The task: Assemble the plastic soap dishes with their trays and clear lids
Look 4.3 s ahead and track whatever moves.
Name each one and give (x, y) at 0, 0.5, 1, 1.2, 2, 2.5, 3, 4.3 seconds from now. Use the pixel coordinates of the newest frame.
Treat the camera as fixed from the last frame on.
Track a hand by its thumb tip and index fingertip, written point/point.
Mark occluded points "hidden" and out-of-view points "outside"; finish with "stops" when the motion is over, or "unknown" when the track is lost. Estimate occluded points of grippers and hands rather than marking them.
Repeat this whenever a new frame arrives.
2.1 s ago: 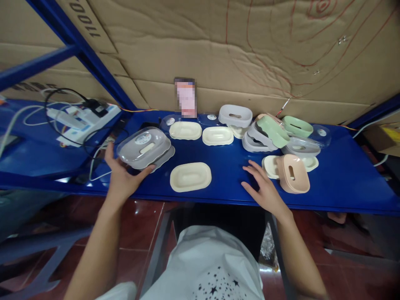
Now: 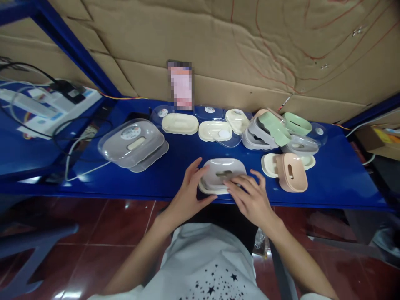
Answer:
cream oval tray: (216, 188) (214, 192) (219, 180) (220, 180) hidden hidden hidden hidden
grey slotted soap dish: (224, 173) (222, 178) (220, 180) (220, 181) (226, 187) (221, 181) (220, 182) (165, 167)
clear lid with sticker: (226, 134) (226, 134) (226, 134) (226, 134) (228, 184) (222, 179) (220, 180) (164, 164)
left hand: (214, 195)/(209, 168) (213, 195)/(212, 172) (210, 194)/(211, 176) (207, 153)/(217, 143) (233, 168)/(240, 165) (211, 198)/(214, 171) (210, 198)/(211, 173) (167, 184)/(138, 176)
right hand: (236, 189)/(222, 179) (231, 196)/(215, 188) (231, 199)/(219, 187) (247, 188)/(242, 172) (236, 198)/(234, 181) (230, 195)/(229, 172) (228, 197)/(226, 173) (233, 187)/(228, 171)

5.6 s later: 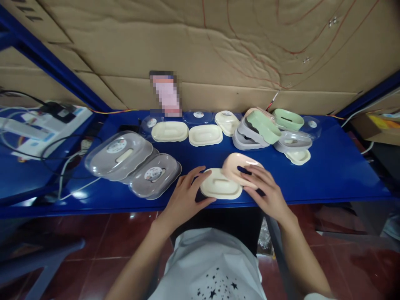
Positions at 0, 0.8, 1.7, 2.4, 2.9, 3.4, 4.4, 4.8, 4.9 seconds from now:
peach slotted soap dish: (242, 170) (224, 184) (224, 185) (224, 186) (223, 186) (160, 181) (149, 168) stops
clear lid with sticker: (296, 138) (296, 138) (295, 137) (233, 183) (225, 184) (159, 179) (147, 162) stops
left hand: (212, 196)/(211, 173) (213, 198)/(217, 182) (213, 196)/(217, 181) (215, 200)/(211, 170) (217, 203)/(214, 173) (168, 198)/(135, 175) (165, 183)/(121, 172) (167, 189)/(113, 183) (164, 192)/(111, 188)
right hand: (248, 188)/(243, 174) (229, 202)/(217, 194) (294, 130)/(301, 126) (236, 201)/(235, 187) (231, 203)/(225, 191) (234, 199)/(237, 176) (228, 199)/(224, 181) stops

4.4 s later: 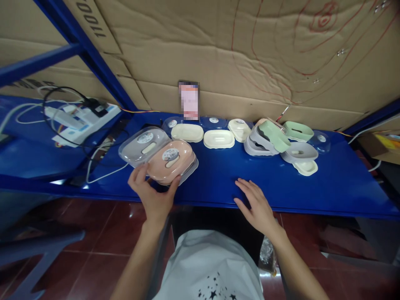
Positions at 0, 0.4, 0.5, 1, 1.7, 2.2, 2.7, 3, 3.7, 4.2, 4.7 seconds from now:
grey slotted soap dish: (299, 152) (299, 152) (299, 152) (299, 151) (255, 180) (222, 176) (228, 174) (241, 177) (233, 181) stops
cream oval tray: (306, 167) (306, 167) (306, 167) (306, 167) (306, 167) (300, 159) (253, 182) (242, 191) (233, 182) stops
left hand: (181, 177)/(147, 162) (182, 184)/(141, 171) (178, 186)/(139, 175) (215, 191)/(220, 184) (229, 203)/(235, 182) (214, 192)/(216, 181) (219, 191)/(221, 179) (232, 192)/(235, 180) (222, 196)/(228, 184) (221, 196)/(226, 182) (221, 196)/(226, 178)
right hand: (237, 199)/(234, 182) (237, 199)/(233, 182) (237, 199)/(233, 183) (287, 166)/(292, 153) (247, 198)/(240, 188) (296, 171)/(301, 161) (261, 200)/(254, 186) (255, 196)/(252, 179) (261, 188)/(254, 174) (240, 134)/(231, 119) (234, 130)/(232, 112)

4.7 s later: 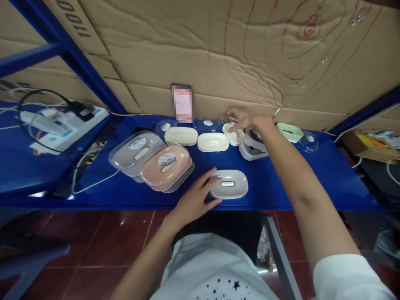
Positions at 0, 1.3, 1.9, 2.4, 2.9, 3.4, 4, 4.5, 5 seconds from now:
grey slotted soap dish: (228, 183) (226, 180) (215, 160) stops
clear lid with sticker: (232, 120) (227, 177) (216, 155) stops
cream oval tray: (213, 142) (213, 142) (213, 142) (212, 140) (224, 129) (238, 193) (232, 190) stops
left hand: (218, 199)/(223, 180) (217, 195)/(215, 168) (215, 191)/(217, 175) (215, 192)/(219, 179) (215, 194)/(219, 177) (224, 211)/(231, 200) (221, 202)/(224, 197) stops
right hand: (229, 132)/(226, 115) (228, 194)/(222, 172) (220, 139)/(210, 134) (218, 136)/(213, 131) (236, 120)/(227, 119) (248, 183)/(242, 183) (292, 161)/(291, 154) (277, 135)/(277, 125) (285, 135)/(285, 131)

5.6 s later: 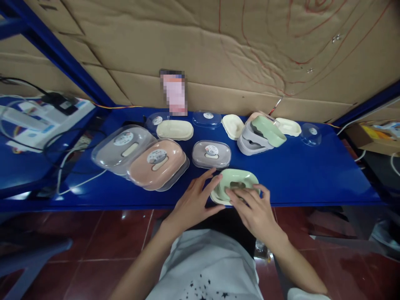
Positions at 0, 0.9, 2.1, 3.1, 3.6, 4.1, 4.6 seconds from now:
cream oval tray: (220, 198) hidden (228, 188) hidden hidden hidden hidden
green slotted soap dish: (236, 184) (227, 191) (224, 188) (227, 193) (226, 193) (226, 193) (226, 189)
clear lid with sticker: (208, 118) (208, 118) (211, 114) (231, 188) stops
left hand: (221, 205)/(222, 175) (219, 204)/(223, 190) (216, 205)/(223, 184) (218, 204)/(222, 175) stops
right hand: (238, 205)/(223, 193) (230, 209)/(215, 201) (212, 126)/(210, 106) (241, 207)/(230, 187) (239, 205)/(228, 188) stops

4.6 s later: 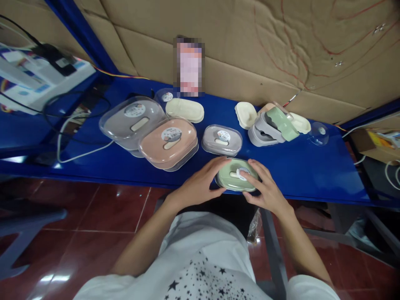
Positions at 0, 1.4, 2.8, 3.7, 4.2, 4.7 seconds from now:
green slotted soap dish: (238, 176) (225, 142) (227, 89) (226, 92) stops
clear lid with sticker: (240, 174) (226, 139) (230, 83) stops
cream oval tray: (185, 110) (185, 110) (185, 110) (198, 118) (224, 150) (226, 153)
clear lid with sticker: (167, 97) (167, 97) (167, 97) (167, 97) (167, 97) (177, 104)
left hand: (224, 188)/(233, 161) (217, 170)/(221, 150) (219, 172)/(223, 161) (219, 173)/(224, 163) (221, 175)/(226, 164) (222, 176)/(227, 165)
right hand: (243, 191)/(240, 174) (230, 155)/(224, 141) (230, 103)/(229, 79) (213, 135)/(205, 127) (214, 124)/(193, 119) (205, 116)/(189, 111)

